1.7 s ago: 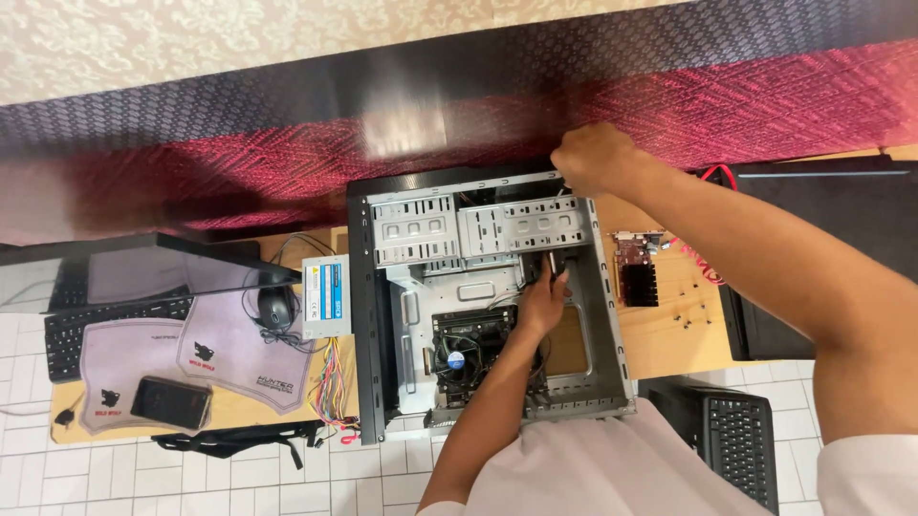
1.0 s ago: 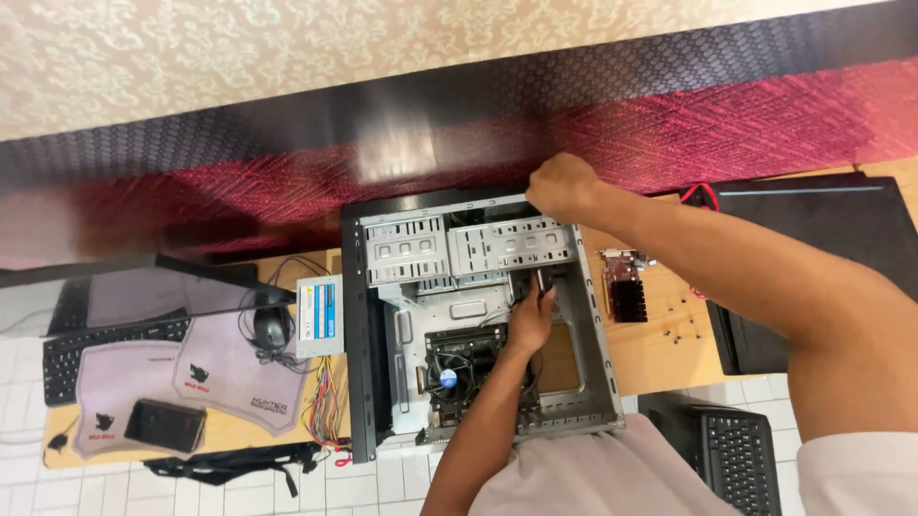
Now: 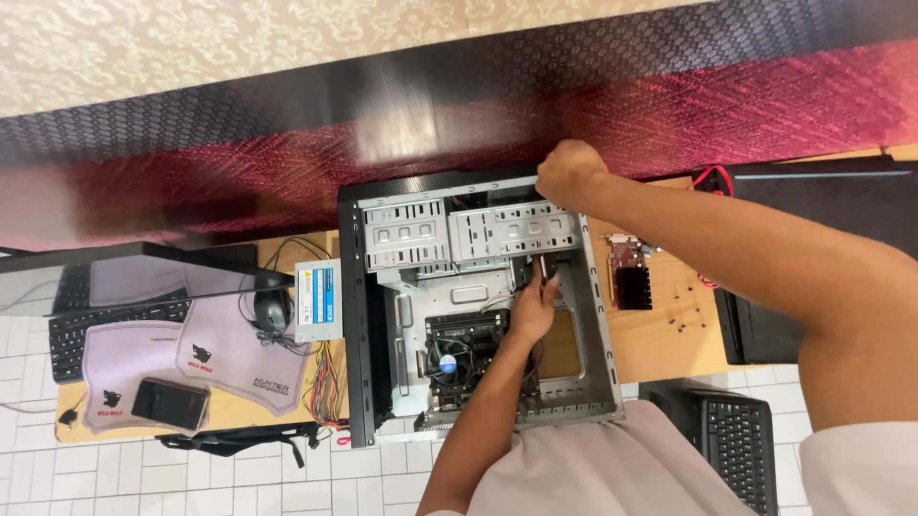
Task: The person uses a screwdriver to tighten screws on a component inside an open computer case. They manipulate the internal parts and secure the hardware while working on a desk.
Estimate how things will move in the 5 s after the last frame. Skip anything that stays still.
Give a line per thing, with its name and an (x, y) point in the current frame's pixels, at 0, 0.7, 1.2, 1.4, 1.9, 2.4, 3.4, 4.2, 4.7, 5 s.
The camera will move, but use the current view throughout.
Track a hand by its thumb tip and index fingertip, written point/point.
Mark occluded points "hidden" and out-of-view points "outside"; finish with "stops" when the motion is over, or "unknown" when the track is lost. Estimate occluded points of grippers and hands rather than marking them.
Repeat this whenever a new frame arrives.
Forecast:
right hand: (564, 179)/(577, 192) (559, 187)/(568, 196) (559, 184)/(566, 193) (557, 177)/(565, 184) (559, 179)/(567, 187) (565, 174)/(573, 180) (546, 186)/(555, 190) (550, 184)/(561, 190) (559, 181)/(569, 191) (557, 179)/(566, 186)

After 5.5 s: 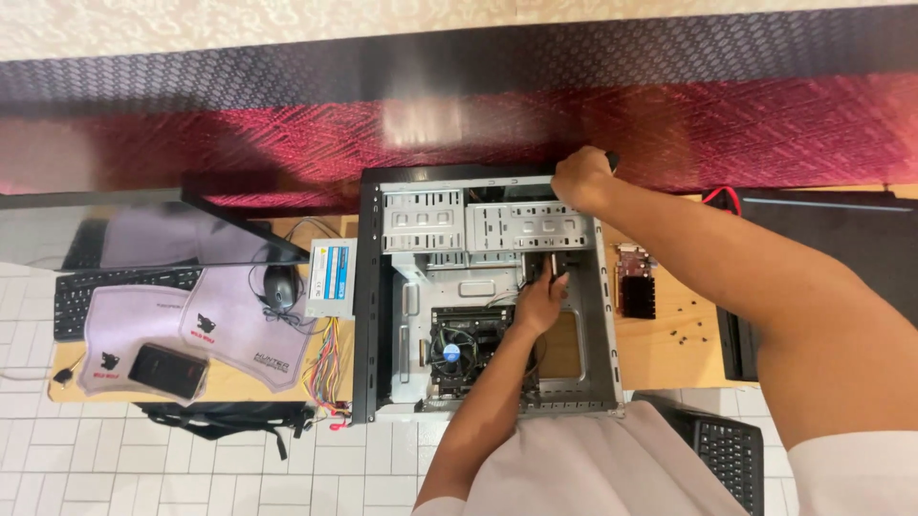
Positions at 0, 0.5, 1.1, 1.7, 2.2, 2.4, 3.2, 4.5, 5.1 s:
black-handled screwdriver: (607, 162) (596, 161) (582, 160) hidden hidden hidden hidden (673, 298) (656, 371)
right hand: (577, 184)/(583, 192) (580, 178)/(588, 186) (572, 185)/(583, 195) (576, 188)/(587, 200) (576, 190)/(584, 199) (575, 192)/(581, 200) (580, 187)/(588, 199) (663, 303)/(666, 304) (648, 379)/(653, 391)

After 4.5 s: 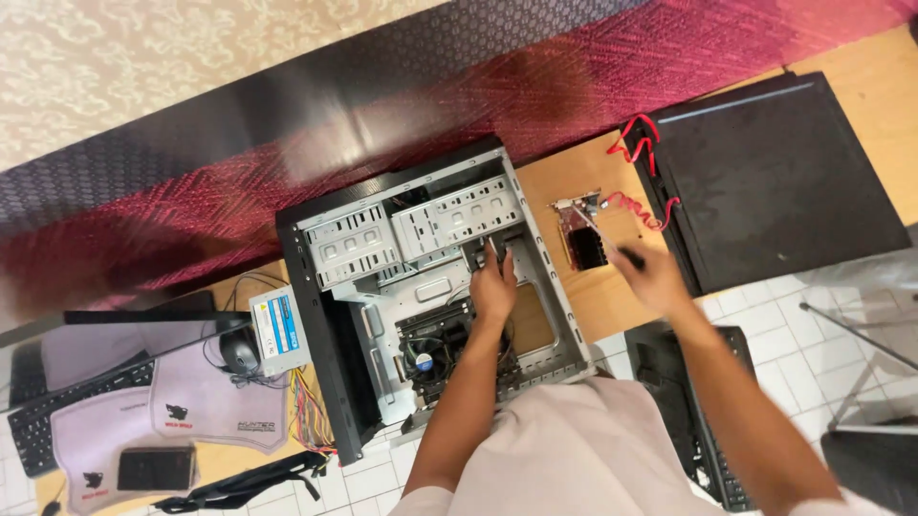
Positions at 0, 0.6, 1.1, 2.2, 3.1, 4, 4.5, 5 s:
black-handled screwdriver: (614, 244) (626, 312) (617, 304) (610, 313) (655, 283) (669, 278) (651, 275) (641, 272)
right hand: (605, 253)/(610, 252) (621, 322)/(629, 331) (601, 319)/(622, 318) (594, 321)/(614, 327) (638, 284)/(640, 290) (646, 282)/(649, 276) (633, 284)/(646, 276) (630, 277)/(632, 273)

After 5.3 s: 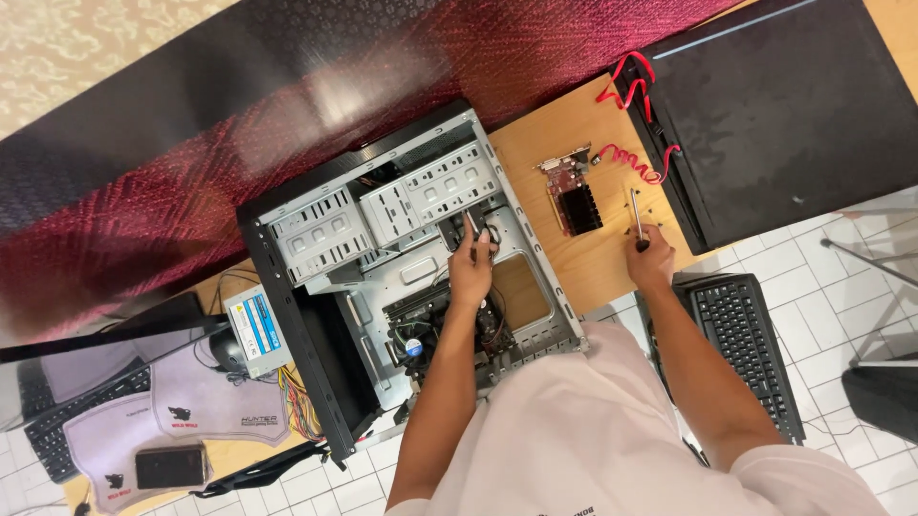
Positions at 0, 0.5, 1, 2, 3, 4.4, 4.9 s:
black-handled screwdriver: (640, 229) (658, 232) (653, 236) (633, 224) (621, 235) (507, 279) (510, 279)
small screw: hidden hidden hidden (619, 187) (643, 171) (458, 250) (458, 250)
left hand: (484, 235)/(465, 220) (484, 237)/(466, 220) (484, 236)/(465, 219) (484, 235)/(465, 219) (543, 258)/(527, 235) (454, 244)/(462, 239) (454, 244)/(466, 242)
right hand: (629, 236)/(630, 231) (648, 242)/(648, 237) (638, 239)/(644, 238) (627, 229)/(632, 225) (589, 233)/(590, 229) (512, 293)/(503, 282) (513, 291)/(503, 281)

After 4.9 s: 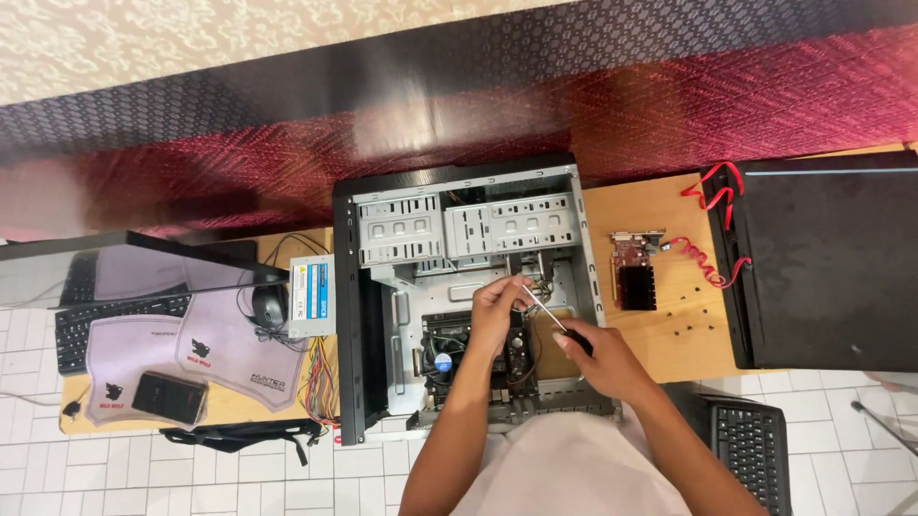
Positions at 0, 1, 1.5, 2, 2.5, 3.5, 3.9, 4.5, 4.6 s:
black-handled screwdriver: (562, 327) (565, 322) (567, 322) (579, 317) (613, 228) (592, 218) (586, 221) (550, 198) (546, 195)
small screw: (521, 284) (519, 276) (526, 279) (547, 256) (569, 231) (552, 236) (552, 237) hidden hidden
left hand: (518, 278)/(528, 279) (519, 273)/(525, 271) (523, 275)/(528, 270) (509, 273)/(530, 274) (566, 275)/(536, 259) stops
right hand: (563, 339)/(554, 327) (564, 338)/(570, 332) (573, 338)/(573, 332) (580, 329)/(577, 321) (631, 241)/(631, 225) (618, 213)/(624, 214) (612, 209)/(616, 215) (571, 197)/(573, 214) (559, 194)/(561, 200)

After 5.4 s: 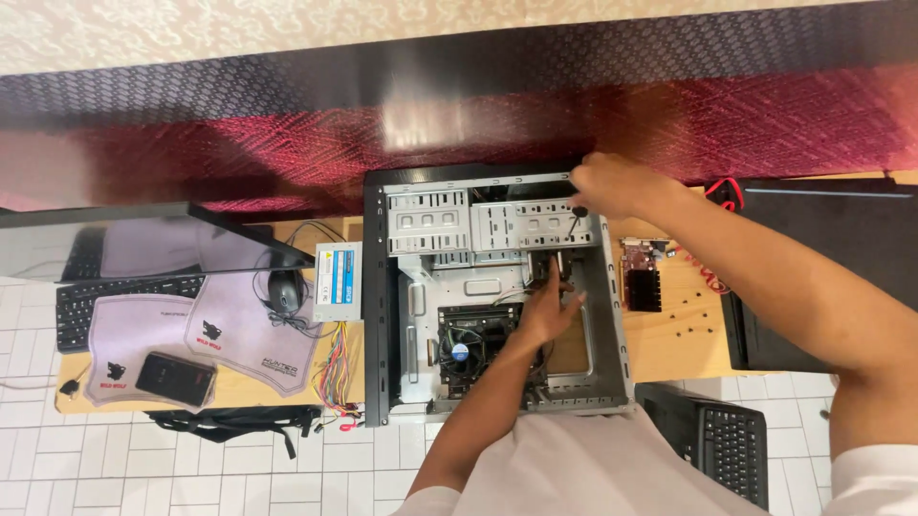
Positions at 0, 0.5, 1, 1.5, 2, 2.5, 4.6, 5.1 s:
left hand: (583, 296)/(553, 260) (586, 302)/(554, 258) (583, 296)/(553, 257) (583, 297)/(553, 257) (580, 299)/(553, 258) (581, 299)/(555, 258) (553, 323)/(581, 286) (575, 308)/(570, 265)
right hand: (574, 205)/(587, 193) (595, 211)/(590, 186) (561, 210)/(558, 193) (575, 200)/(566, 181) (579, 196)/(586, 182) (585, 199)/(606, 179) (592, 215)/(607, 190) (596, 213)/(607, 188)

